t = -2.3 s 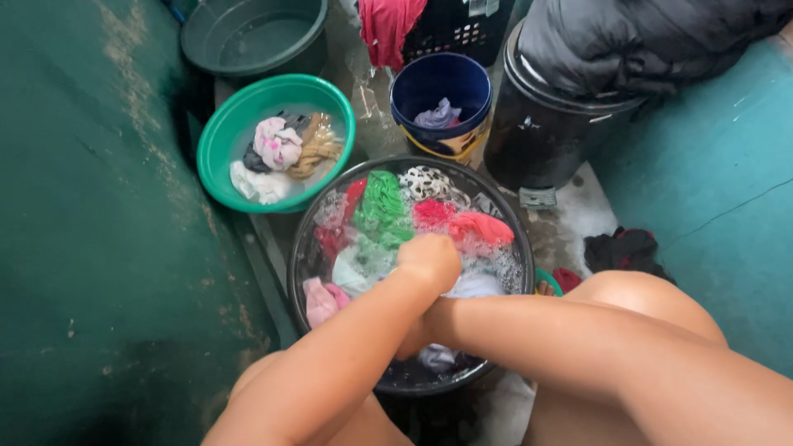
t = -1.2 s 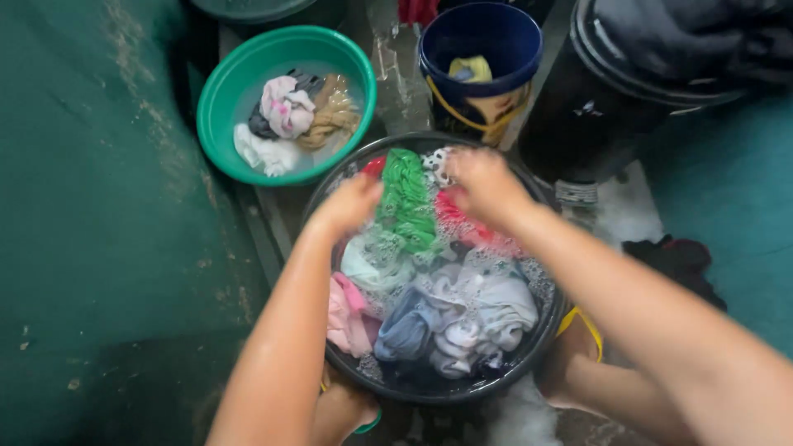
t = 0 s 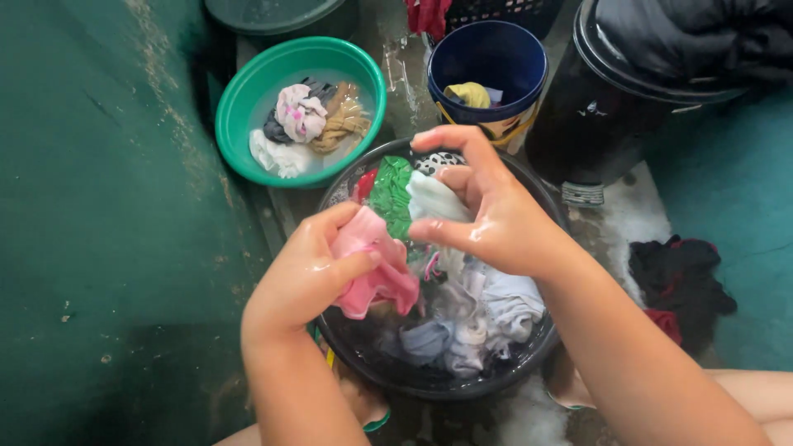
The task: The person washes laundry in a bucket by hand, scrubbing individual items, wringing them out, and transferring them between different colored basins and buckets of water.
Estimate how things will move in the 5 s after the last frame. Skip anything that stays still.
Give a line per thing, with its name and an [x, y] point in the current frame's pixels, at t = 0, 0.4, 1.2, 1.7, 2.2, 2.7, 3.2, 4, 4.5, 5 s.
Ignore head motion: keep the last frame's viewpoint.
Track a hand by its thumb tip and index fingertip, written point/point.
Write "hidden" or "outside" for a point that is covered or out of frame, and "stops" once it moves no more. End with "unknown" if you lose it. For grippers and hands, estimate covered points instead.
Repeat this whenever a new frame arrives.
pink and green cloth bundle: [394, 273] [431, 248] [457, 260] [444, 258] [534, 193] [483, 221] [441, 220] [448, 218] [468, 266] [474, 119]
light pink garment: [359, 254] [369, 242] [390, 248] [391, 209] stops
left hand: [375, 258]/[388, 234] [358, 224]/[371, 214] [364, 230]/[356, 204] [422, 295]/[397, 243] [481, 214]/[475, 159] [453, 238]/[472, 180] [404, 179]/[421, 169] [472, 144]/[476, 174] [511, 223]/[485, 250] [402, 103]/[453, 126]
right hand: [417, 238]/[419, 158] [466, 249]/[458, 228] [451, 274]/[453, 269] [440, 269]/[449, 272] [617, 169]/[628, 146] [524, 175]/[478, 175] [497, 186]/[449, 208] [438, 274]/[445, 258] [446, 336]/[437, 325] [534, 72]/[512, 91]

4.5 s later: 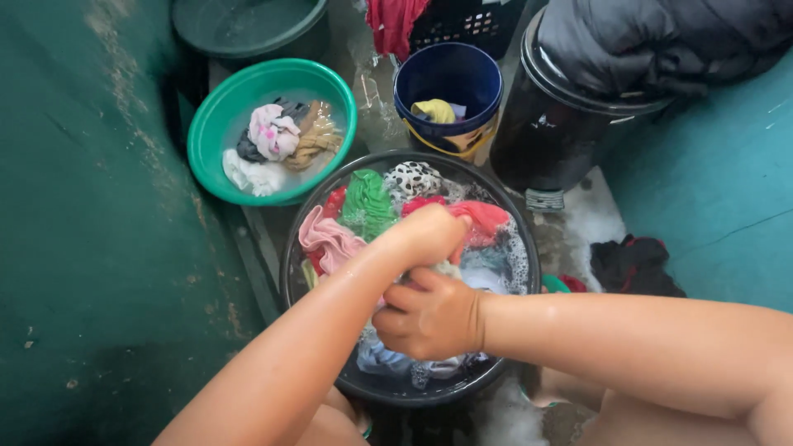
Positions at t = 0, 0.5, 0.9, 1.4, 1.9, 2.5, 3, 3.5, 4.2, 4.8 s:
pink and green cloth bundle: [428, 273] [423, 134] [448, 104] stops
coral red garment: [481, 221] [481, 221] [481, 221] [439, 242] [430, 239] [414, 246] [425, 221] [422, 220] [358, 285] [384, 283]
left hand: [470, 229]/[448, 257] [359, 120]/[411, 140] [361, 177]/[361, 187] [421, 253]/[421, 249] [400, 246]/[417, 250] [388, 226]/[414, 216] [394, 201]/[358, 207] [360, 202]/[344, 224] [410, 289]/[389, 262] [379, 281]/[373, 271]
right hand: [404, 340]/[396, 330] [476, 89]/[458, 108] [464, 141]/[458, 150] [453, 283]/[440, 267] [444, 254]/[444, 239] [386, 255]/[410, 236] [440, 198]/[455, 205] [461, 222]/[478, 200] [430, 290]/[436, 261] [409, 255]/[413, 255]

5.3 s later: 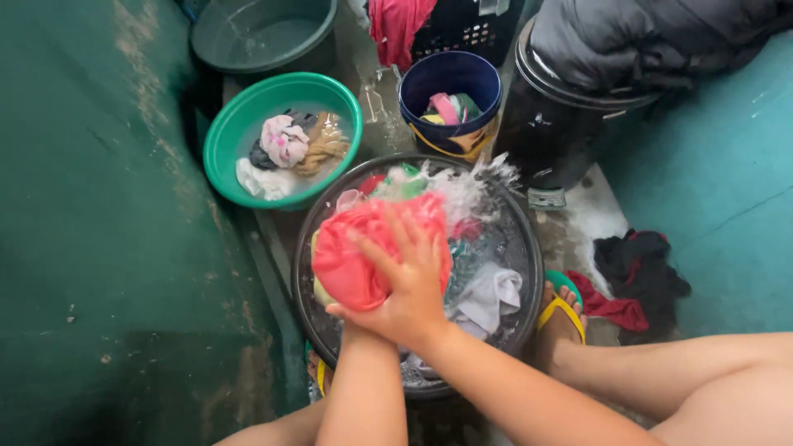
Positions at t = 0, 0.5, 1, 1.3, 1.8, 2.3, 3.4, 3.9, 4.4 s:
coral red garment: [372, 248] [407, 238] [393, 274] [383, 296] [414, 260] [461, 235] [408, 195] [393, 178] hidden
left hand: [341, 230]/[377, 196] [393, 242]/[399, 240] [435, 279]/[407, 242] [449, 327]/[439, 289] [443, 293]/[413, 243] [494, 272]/[522, 250] [338, 192]/[383, 174] [405, 136]/[436, 157] [478, 256]/[467, 269]
right hand: [344, 295]/[360, 242] [415, 208]/[421, 208] [450, 279]/[451, 262] [428, 299]/[430, 276] [436, 239]/[438, 232] [500, 235]/[515, 223] [428, 141]/[407, 140] [391, 180]/[398, 179] [411, 341]/[398, 335]

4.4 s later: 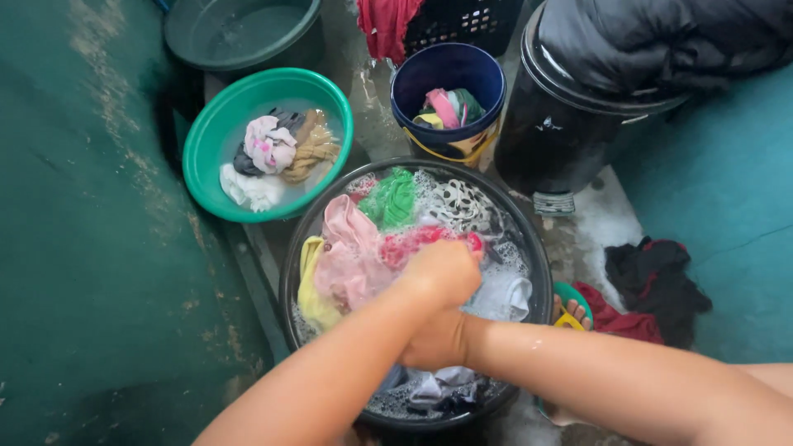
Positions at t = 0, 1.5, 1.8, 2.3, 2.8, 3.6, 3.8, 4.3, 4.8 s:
black-spotted white garment: [461, 204] [452, 208] [453, 228] [457, 227] [418, 209] [400, 275] [379, 282] [386, 294] [405, 283]
bright green garment: [393, 198] [393, 198] [393, 198] [393, 198] [393, 198] [393, 198] [393, 198] [411, 211] [397, 248]
light pink garment: [351, 251] [356, 253] [354, 221] stops
left hand: [480, 266]/[468, 279] [365, 222]/[369, 217] [423, 235]/[419, 217] [410, 232]/[417, 232] [407, 196]/[434, 187] [413, 275]/[378, 241] [427, 305]/[403, 264] [431, 319]/[399, 275] [440, 304]/[370, 256]
right hand: [410, 358]/[397, 352] [458, 212]/[459, 192] [455, 280]/[445, 250] [441, 205]/[434, 196] [385, 240]/[400, 214] [434, 264]/[442, 241] [431, 303]/[428, 278] [409, 246]/[414, 224] [393, 241]/[398, 236]

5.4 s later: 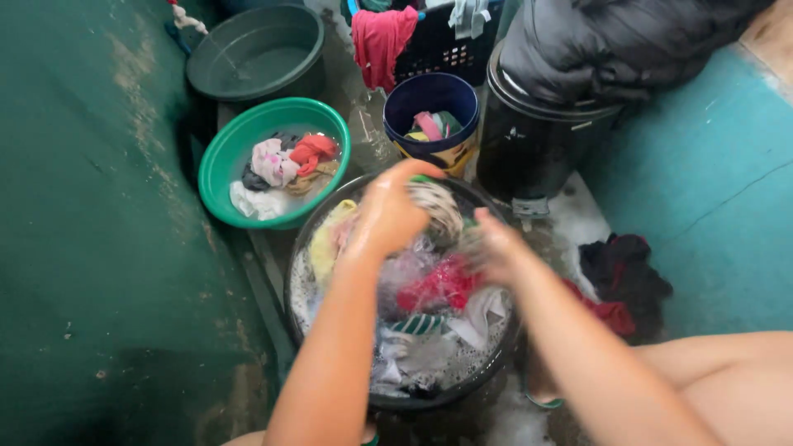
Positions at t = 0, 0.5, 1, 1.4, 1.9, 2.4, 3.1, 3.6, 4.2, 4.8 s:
black-spotted white garment: [434, 211] [361, 244] [365, 249] [343, 197] hidden hidden [271, 174] stops
bright green garment: [421, 181] [388, 209] [388, 225] [370, 187] [389, 273] [342, 230] [294, 186] stops
light pink garment: [348, 233] [348, 233] [348, 233] [348, 233] [348, 233] [348, 233] [348, 233] [378, 233] [361, 203] [406, 251]
pale yellow garment: [328, 238] [328, 238] [328, 238] [328, 238] [328, 238] [328, 238] [328, 238] [330, 238] [332, 202] [342, 262]
left hand: [414, 213]/[433, 183] [285, 247]/[335, 207] [354, 215]/[355, 204] [306, 164]/[354, 154] [426, 225]/[416, 252] [420, 255]/[419, 260] [251, 203]/[255, 215] [369, 275]/[354, 250] [343, 238]/[343, 228] [383, 281]/[377, 274]
right hand: [479, 212]/[460, 240] [414, 196]/[383, 196] [422, 204]/[358, 226] [373, 141]/[366, 134] [371, 345]/[375, 335] [389, 349]/[379, 344] [393, 190]/[394, 195] [409, 272]/[404, 262] [387, 183]/[387, 180] [421, 282]/[426, 271]

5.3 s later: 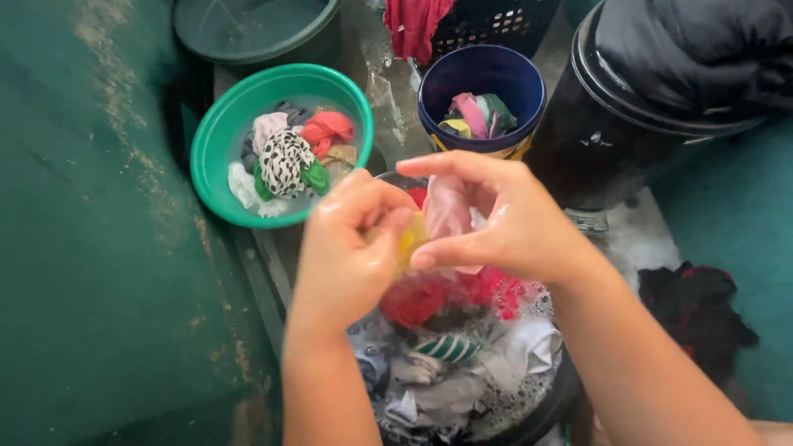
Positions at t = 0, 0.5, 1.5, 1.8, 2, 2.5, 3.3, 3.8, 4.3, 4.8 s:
light pink garment: [449, 213] [438, 273] [500, 341] [477, 328] [485, 300] [541, 298] [505, 372] [485, 310] hidden hidden
pale yellow garment: [406, 238] [416, 279] [478, 267] [429, 293] [420, 297] [538, 235] [497, 261] [454, 324] [451, 274] [448, 237]
left hand: [401, 223]/[401, 218] [432, 317]/[412, 277] [461, 284]/[448, 240] [439, 324]/[421, 271] [450, 358]/[439, 311] [472, 267]/[447, 220] [456, 307]/[444, 219] [484, 207]/[484, 230] [492, 299]/[484, 301] [414, 168]/[453, 199]
right hand: [419, 264]/[401, 176] [428, 297]/[424, 281] [507, 230]/[501, 226] [454, 280]/[460, 264] [460, 314]/[466, 285] [619, 205]/[602, 198] [537, 199]/[481, 196] [442, 379]/[440, 352] [420, 383]/[407, 369] [448, 261]/[456, 226]

